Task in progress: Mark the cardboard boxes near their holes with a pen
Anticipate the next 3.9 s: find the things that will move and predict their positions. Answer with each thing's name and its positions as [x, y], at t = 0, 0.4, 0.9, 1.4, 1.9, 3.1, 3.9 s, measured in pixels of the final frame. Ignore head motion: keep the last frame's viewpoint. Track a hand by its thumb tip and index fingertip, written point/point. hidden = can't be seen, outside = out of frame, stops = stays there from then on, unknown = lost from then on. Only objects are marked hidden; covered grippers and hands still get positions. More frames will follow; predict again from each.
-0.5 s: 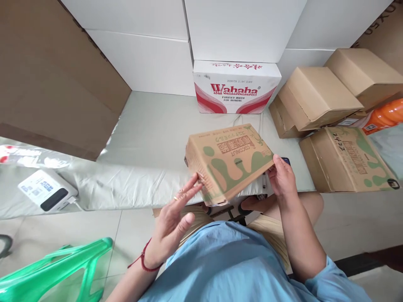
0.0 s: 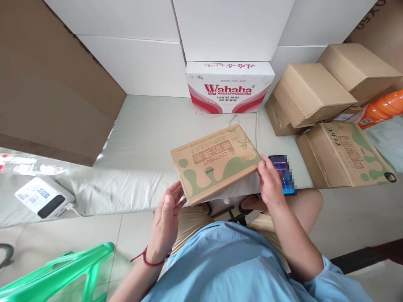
green-printed coconut cardboard box: [215, 164] [203, 167] [214, 173] [218, 179] [219, 181] [222, 180] [216, 183]
left hand: [168, 195]/[183, 182] [160, 191]/[170, 188] [185, 206]/[174, 193] [166, 201]/[177, 187] [182, 210]/[177, 189] [183, 214]/[174, 196] [174, 215]/[167, 196]
right hand: [259, 163]/[255, 154] [239, 212]/[247, 178] [253, 189]/[251, 177] unknown

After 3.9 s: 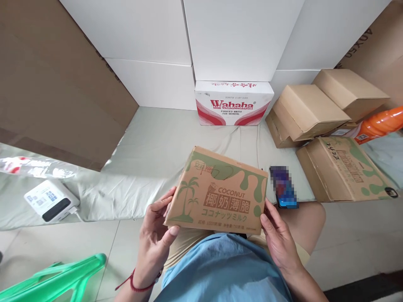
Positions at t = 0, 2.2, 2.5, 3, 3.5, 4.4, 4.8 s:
green-printed coconut cardboard box: [218, 191] [228, 202] [229, 203] [230, 206] [224, 206] stops
black and clear pen: hidden hidden [284, 133] [212, 141] [214, 146] [216, 139] [212, 145]
left hand: [177, 222]/[171, 203] [202, 192]/[181, 160] [201, 184]/[189, 166] [197, 179]/[188, 165] stops
right hand: [262, 215]/[260, 198] [263, 179]/[260, 181] [276, 148]/[280, 151] [185, 169]/[190, 162] [189, 165]/[199, 169] [189, 155]/[199, 158] [184, 161]/[188, 164]

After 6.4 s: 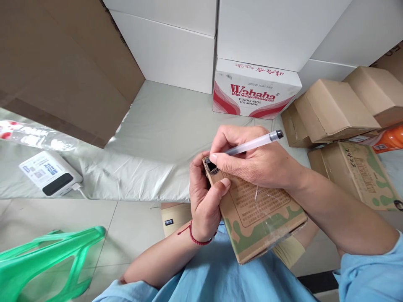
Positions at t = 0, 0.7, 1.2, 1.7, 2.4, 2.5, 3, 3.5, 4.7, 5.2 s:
green-printed coconut cardboard box: [254, 206] [255, 205] [253, 196] [241, 187] [263, 129] [266, 127] hidden hidden hidden hidden
black and clear pen: [249, 146] [250, 148] [320, 160] [260, 168] stops
black smartphone: [304, 182] [304, 182] [304, 182] [304, 182] [304, 182] [299, 181] [290, 180] [292, 188] [321, 178] [322, 185]
left hand: [226, 178]/[213, 155] [227, 179]/[213, 155] [226, 178]/[213, 154] [187, 197]/[198, 175] [267, 127]/[246, 97] [268, 129]/[247, 102] unknown
right hand: [213, 158]/[221, 163] [217, 165]/[227, 169] [311, 139]/[302, 140] [272, 172]/[276, 157] [271, 140]/[278, 116] [279, 148]/[284, 129] [279, 187]/[297, 182] [281, 191]/[300, 189] [254, 173]/[291, 160] [264, 180]/[300, 170]

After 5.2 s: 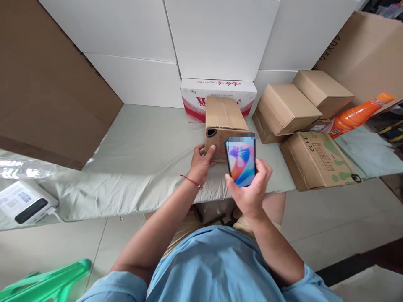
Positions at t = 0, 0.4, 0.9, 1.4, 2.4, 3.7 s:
green-printed coconut cardboard box: hidden [218, 130] [223, 131] [214, 139] [125, 140] [126, 111]
black smartphone: [241, 160] [266, 173] stops
right hand: [229, 173]/[254, 158] [260, 182]/[273, 173] [246, 143]/[244, 143] [241, 163]/[237, 161] [163, 187]/[162, 178] [229, 213]/[227, 219]

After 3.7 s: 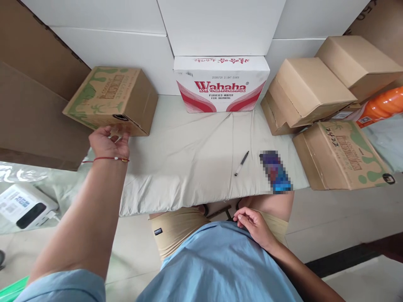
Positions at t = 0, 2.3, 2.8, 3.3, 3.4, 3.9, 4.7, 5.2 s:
coconut cardboard box marked 2422: [342, 156] [191, 176] [186, 167] [193, 161] [191, 158] [188, 160] [210, 152] [164, 168]
left hand: [114, 123]/[106, 129] [156, 186]/[156, 182] [141, 182]/[149, 178] [149, 186]/[157, 178] [130, 192]/[146, 181] [141, 208]/[140, 192] [164, 206]/[153, 190] [150, 207]/[136, 195]
right hand: [236, 214]/[234, 219] [222, 160]/[219, 159] [252, 168]/[249, 171] [232, 164]/[226, 153] [241, 161]/[228, 153] [245, 173]/[235, 162] [240, 182]/[239, 169] [214, 208]/[204, 190]

